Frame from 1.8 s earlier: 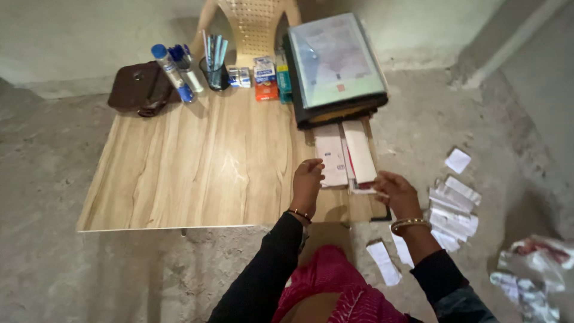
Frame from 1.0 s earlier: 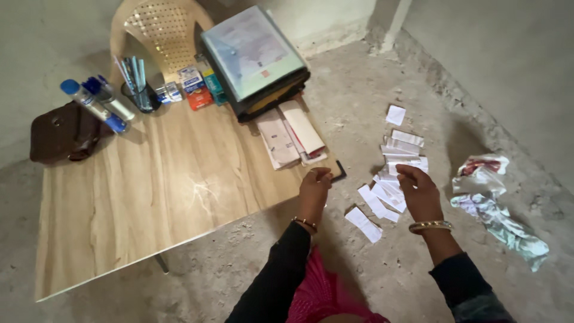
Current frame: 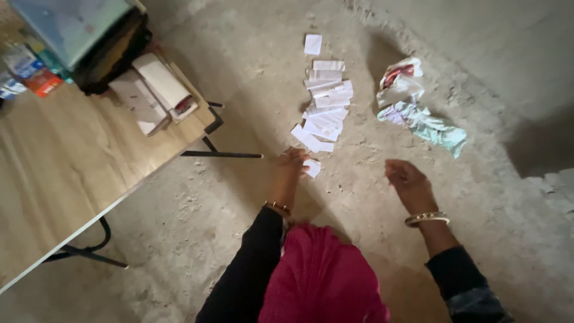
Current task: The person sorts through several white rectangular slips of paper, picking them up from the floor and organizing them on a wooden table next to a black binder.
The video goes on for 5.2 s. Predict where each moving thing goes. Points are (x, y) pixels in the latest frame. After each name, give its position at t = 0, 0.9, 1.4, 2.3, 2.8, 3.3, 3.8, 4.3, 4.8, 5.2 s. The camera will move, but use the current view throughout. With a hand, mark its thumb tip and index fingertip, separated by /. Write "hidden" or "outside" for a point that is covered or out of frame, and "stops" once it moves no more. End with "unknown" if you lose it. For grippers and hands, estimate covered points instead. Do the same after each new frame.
white paper slip with handwriting: (311, 167) (307, 151) (308, 156) (348, 125) (346, 117) (213, 126) (168, 101) (167, 60) (156, 53) (143, 56)
left hand: (299, 157)/(304, 152) (308, 165)/(310, 166) (310, 169)/(308, 168) (335, 150)/(332, 141) (332, 153)/(321, 124) (209, 171)/(193, 135) (181, 147)/(159, 111) (167, 85)/(159, 76) (165, 79)/(169, 79) (157, 80)/(156, 86)
right hand: (390, 172)/(388, 164) (320, 165)/(323, 154) (318, 167)/(324, 160) (360, 146)/(365, 136) (361, 148)/(368, 124) (248, 150)/(254, 116) (202, 118)/(205, 91) (193, 72)/(192, 54) (169, 54)/(169, 48) (162, 63)/(162, 48)

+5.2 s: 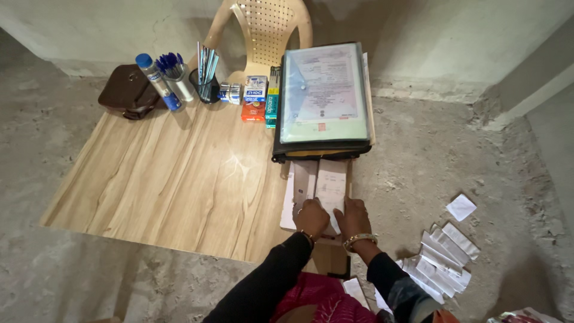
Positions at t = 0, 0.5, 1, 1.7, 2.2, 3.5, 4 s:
white paper slip with handwriting: (330, 193) (314, 193) (301, 193) (303, 193) (303, 190) (309, 225) (309, 225)
left hand: (320, 210)/(316, 207) (303, 209)/(303, 206) (288, 208)/(287, 202) (292, 203)/(289, 192) (292, 204)/(288, 194) (303, 242)/(304, 230) outside/(376, 322)
right hand: (335, 211)/(345, 199) (323, 206)/(328, 194) (307, 209)/(311, 198) (302, 234)/(301, 214) (299, 235)/(299, 212) (332, 255)/(345, 238) outside

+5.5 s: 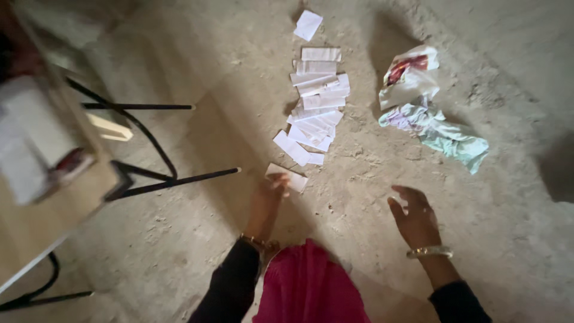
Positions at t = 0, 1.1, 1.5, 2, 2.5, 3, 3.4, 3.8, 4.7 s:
stained beige paper slip: (288, 178) (298, 168) (318, 171) (365, 144) (204, 265) outside outside (37, 118) (18, 104)
left hand: (284, 182)/(285, 177) (302, 182)/(302, 184) (313, 178)/(309, 180) (351, 168)/(349, 150) (208, 307)/(199, 231) outside outside (54, 162)/(58, 144) (53, 131)/(49, 129)
right hand: (389, 200)/(394, 187) (312, 183)/(315, 181) (329, 185)/(329, 186) (379, 190)/(387, 182) (302, 284)/(305, 249) outside (39, 234)/(48, 189) (89, 131)/(92, 109) (56, 135)/(38, 97)

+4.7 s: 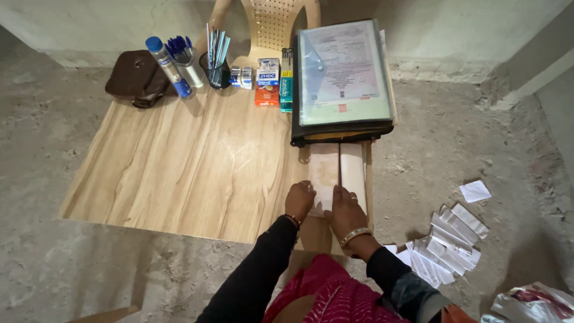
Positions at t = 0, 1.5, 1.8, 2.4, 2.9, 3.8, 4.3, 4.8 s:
stained beige paper slip: (324, 176) (327, 188) (332, 188) (332, 188) (332, 188) (332, 188) hidden hidden
left hand: (314, 190)/(310, 181) (318, 195)/(310, 182) (315, 216)/(310, 202) (359, 308)/(362, 295) outside outside (408, 305)/(407, 302) (405, 281)/(403, 279)
right hand: (326, 213)/(338, 187) (358, 200)/(377, 192) (366, 219)/(381, 208) outside outside outside outside/(422, 320) (429, 311)/(435, 308)

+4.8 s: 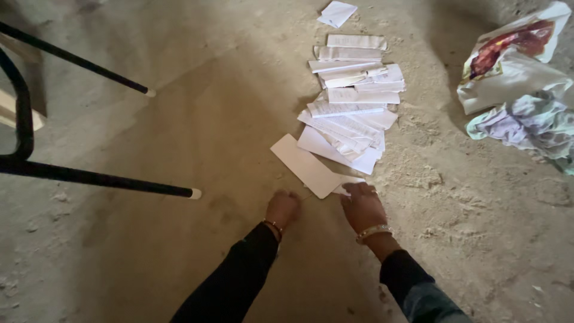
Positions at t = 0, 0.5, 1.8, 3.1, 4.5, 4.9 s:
plain white folded paper slip: (305, 166) (297, 178) (325, 175) (404, 29) hidden hidden
left hand: (297, 199)/(295, 199) (304, 210)/(302, 206) (311, 173)/(311, 168) (409, 119)/(415, 6) unknown
right hand: (342, 196)/(345, 186) (328, 200)/(330, 180) (344, 189)/(342, 186) (549, 166)/(482, 133) unknown

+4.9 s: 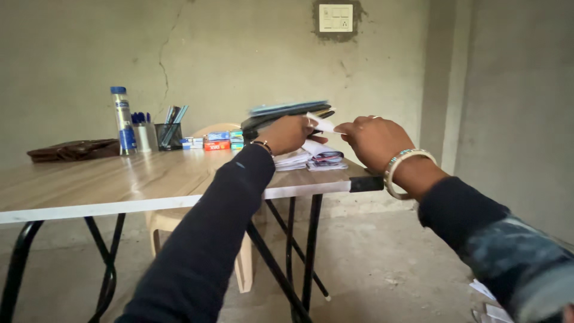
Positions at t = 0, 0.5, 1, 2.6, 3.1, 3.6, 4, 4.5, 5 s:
plain white folded paper slip: (323, 125) (318, 135) hidden hidden hidden hidden hidden (419, 312) (419, 312)
left hand: (307, 129)/(315, 129) (293, 137)/(295, 138) (316, 148)/(309, 151) unknown
right hand: (349, 138)/(340, 133) (351, 147)/(334, 140) (423, 188)/(415, 167) unknown

